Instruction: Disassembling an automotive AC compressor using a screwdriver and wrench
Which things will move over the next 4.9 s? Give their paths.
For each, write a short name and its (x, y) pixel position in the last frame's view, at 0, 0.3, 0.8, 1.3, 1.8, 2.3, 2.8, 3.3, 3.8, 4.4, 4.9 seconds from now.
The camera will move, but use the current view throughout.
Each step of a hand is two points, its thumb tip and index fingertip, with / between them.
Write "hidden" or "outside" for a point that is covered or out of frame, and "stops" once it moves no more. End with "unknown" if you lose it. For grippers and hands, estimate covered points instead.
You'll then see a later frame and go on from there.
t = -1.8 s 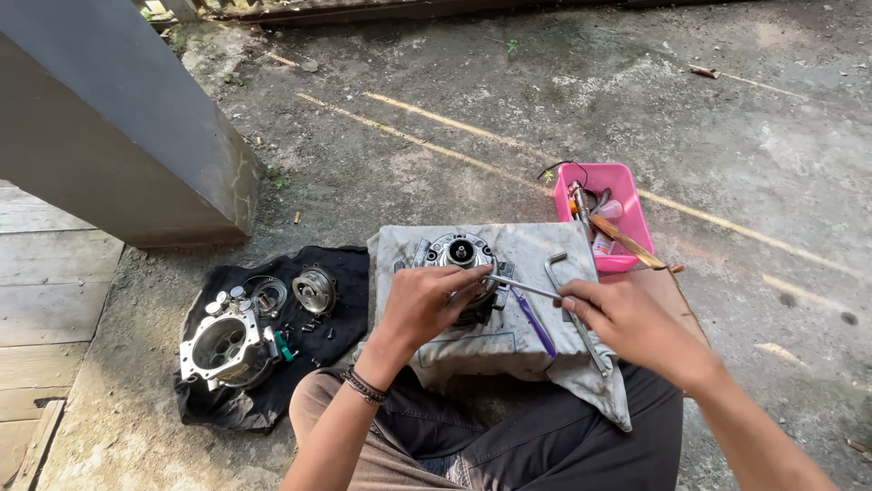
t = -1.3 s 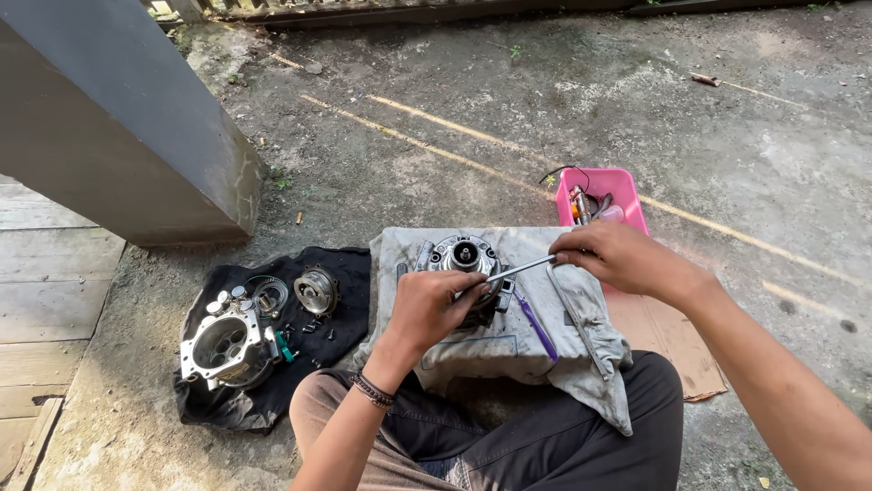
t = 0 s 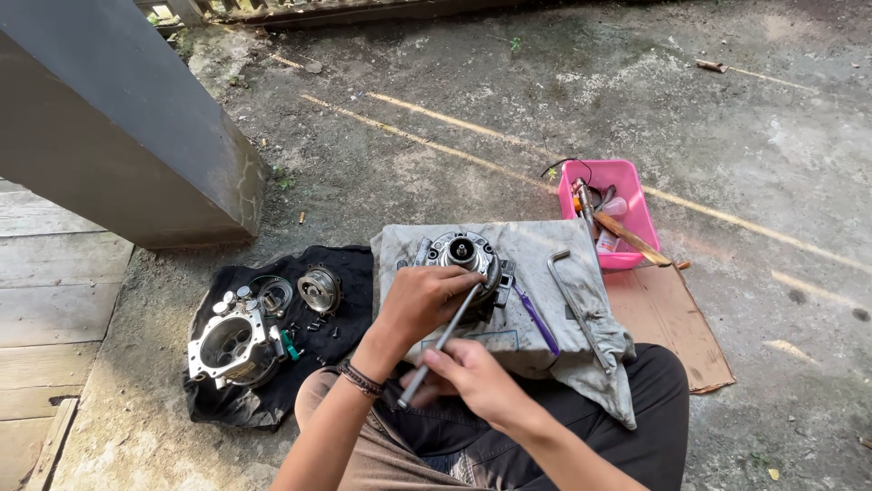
thin silver hex key: (441, 342) (439, 338) (525, 290) (513, 257) (500, 243) (520, 337) (516, 340) (480, 339) (441, 334) (441, 335) (546, 291)
left hand: (464, 296)/(479, 277) (467, 290)/(485, 272) (475, 281)/(477, 282) (475, 282)/(479, 277) (479, 281)/(478, 277) (474, 288)/(476, 278) (471, 324)/(445, 229) (473, 302)/(473, 235) (481, 307)/(476, 241) stops
right hand: (429, 355)/(417, 363) (423, 351)/(405, 355) (568, 302)/(562, 305) (547, 244)/(544, 244) (517, 226)/(514, 224) (525, 358)/(529, 380) (515, 336)/(499, 339) (462, 326)/(465, 329) (433, 310)/(431, 308) (458, 309)/(442, 325) (537, 293)/(539, 303)

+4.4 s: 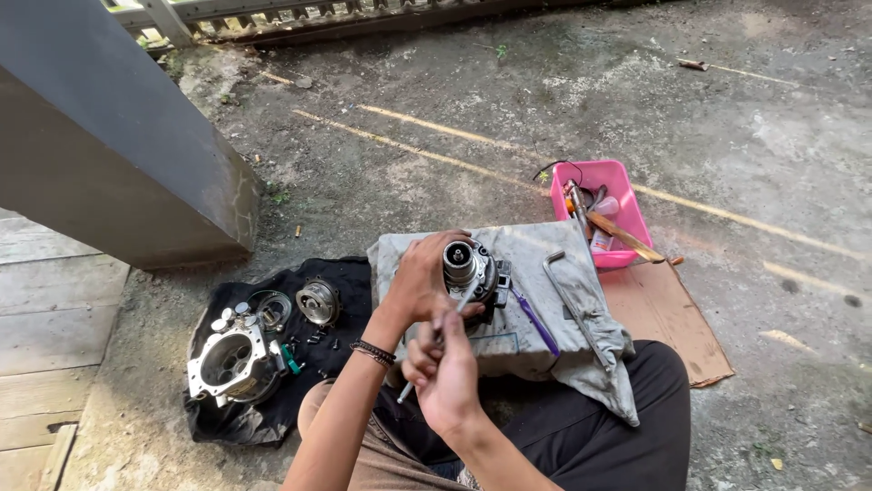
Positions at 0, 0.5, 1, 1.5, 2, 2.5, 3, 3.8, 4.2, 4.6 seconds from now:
thin silver hex key: (439, 338) (539, 289) (528, 265) (514, 257) (510, 239) (508, 248) (542, 287) (543, 286) (545, 293) (542, 284)
right hand: (454, 312)/(439, 328) (530, 292)/(533, 302) (516, 268)/(508, 270) (507, 263)/(531, 266) (489, 261)/(522, 239) (489, 272)/(527, 255) (492, 285)/(533, 299) (478, 290)/(499, 285) (473, 292)/(502, 284) (470, 287)/(499, 286)

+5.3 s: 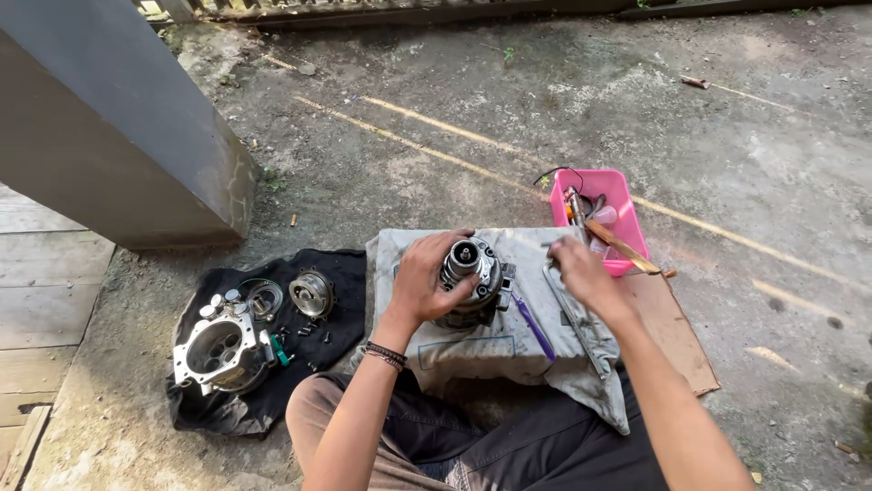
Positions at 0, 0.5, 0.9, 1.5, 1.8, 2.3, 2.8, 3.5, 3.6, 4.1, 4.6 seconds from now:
assembled metal AC compressor: (467, 278) (472, 276) (477, 278) (478, 279) (477, 280) (477, 285) (475, 288) (494, 278) (501, 277) (793, 210) outside
thin silver hex key: hidden hidden (532, 294) (534, 302) (535, 306) stops
left hand: (480, 282)/(471, 245) (463, 285)/(471, 246) (449, 272)/(469, 242) (438, 269)/(456, 245) (423, 264)/(435, 242) (419, 270)/(432, 244) (416, 276)/(431, 250) (422, 312)/(441, 280) (424, 306)/(443, 282) (594, 259)/(602, 235) (696, 276)/(697, 271)
right hand: (550, 245)/(546, 259) (537, 270)/(537, 274) (528, 294)/(530, 267) (490, 270)/(486, 240) (500, 274)/(487, 243) (506, 288)/(490, 251) (499, 300)/(502, 254) (508, 314)/(505, 273) (511, 312)/(506, 272) (698, 273)/(668, 233) (776, 309)/(757, 283)

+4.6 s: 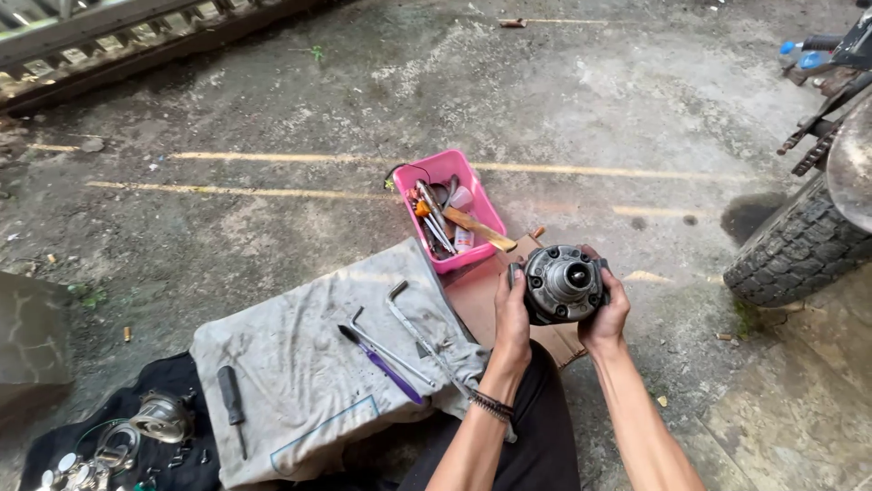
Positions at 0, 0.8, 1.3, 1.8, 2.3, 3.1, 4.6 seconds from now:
assembled metal AC compressor: (560, 284) (555, 279) (555, 281) (499, 297) (449, 326) stops
left hand: (521, 270)/(526, 259) (514, 280)/(516, 282) (515, 270)/(514, 277) (498, 292)/(506, 278) (385, 412)/(394, 431) outside/(252, 484) (132, 477)/(66, 477)
right hand: (605, 270)/(588, 245) (582, 280)/(570, 265) (583, 279)/(576, 266) (561, 275)/(549, 270) (521, 303)/(528, 291) (394, 405)/(398, 394) (232, 474)/(229, 458)

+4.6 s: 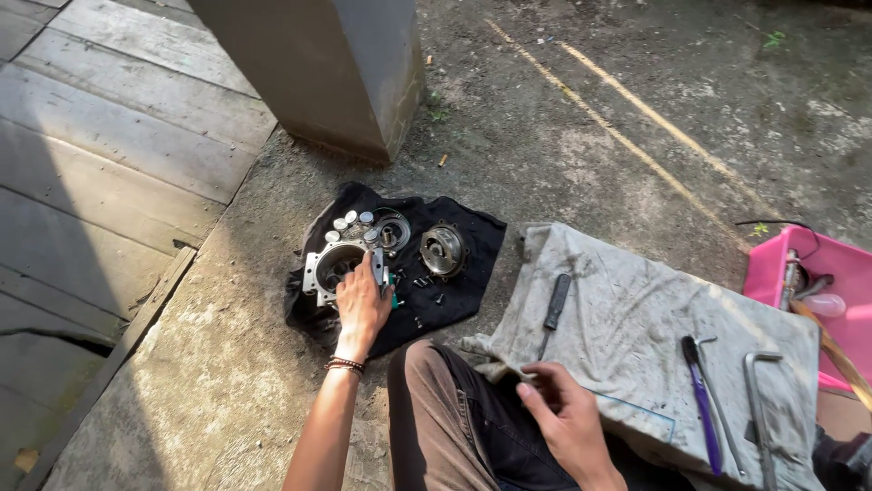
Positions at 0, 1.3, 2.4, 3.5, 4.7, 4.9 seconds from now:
open silver compressor cylinder housing: (346, 273) (384, 280) (718, 416) (648, 394) (651, 378) (658, 373)
left hand: (390, 288)/(363, 251) (388, 314)/(383, 298) (666, 405)/(672, 388) outside (608, 357)/(597, 322) (598, 353)/(591, 317)
right hand: (521, 392)/(521, 375) (507, 379)/(507, 333) (734, 437)/(698, 382) (661, 411)/(629, 393) (682, 359)/(628, 350) (705, 351)/(632, 346)

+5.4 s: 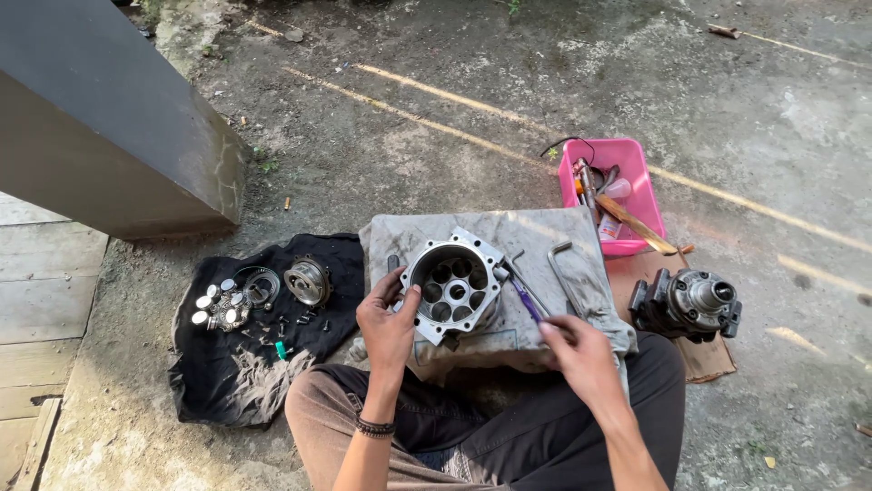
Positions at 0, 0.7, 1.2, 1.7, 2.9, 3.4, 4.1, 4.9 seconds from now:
purple toothbrush: (527, 299) (527, 299) (527, 299) (541, 324) (521, 327) (525, 308) (533, 310) (529, 316)
left hand: (415, 289)/(405, 268) (415, 293)/(406, 264) (414, 292)/(399, 265) (431, 294)/(445, 312) (496, 314)/(466, 308) (494, 316)/(467, 309) (489, 325)/(465, 320) (490, 326)/(466, 320)
right hand: (546, 331)/(540, 325) (622, 388)/(634, 395) (622, 391)/(652, 385) (521, 338)/(535, 315) (504, 372)/(499, 391) (503, 332)/(499, 363) (510, 350)/(509, 367) (498, 351)/(492, 367)

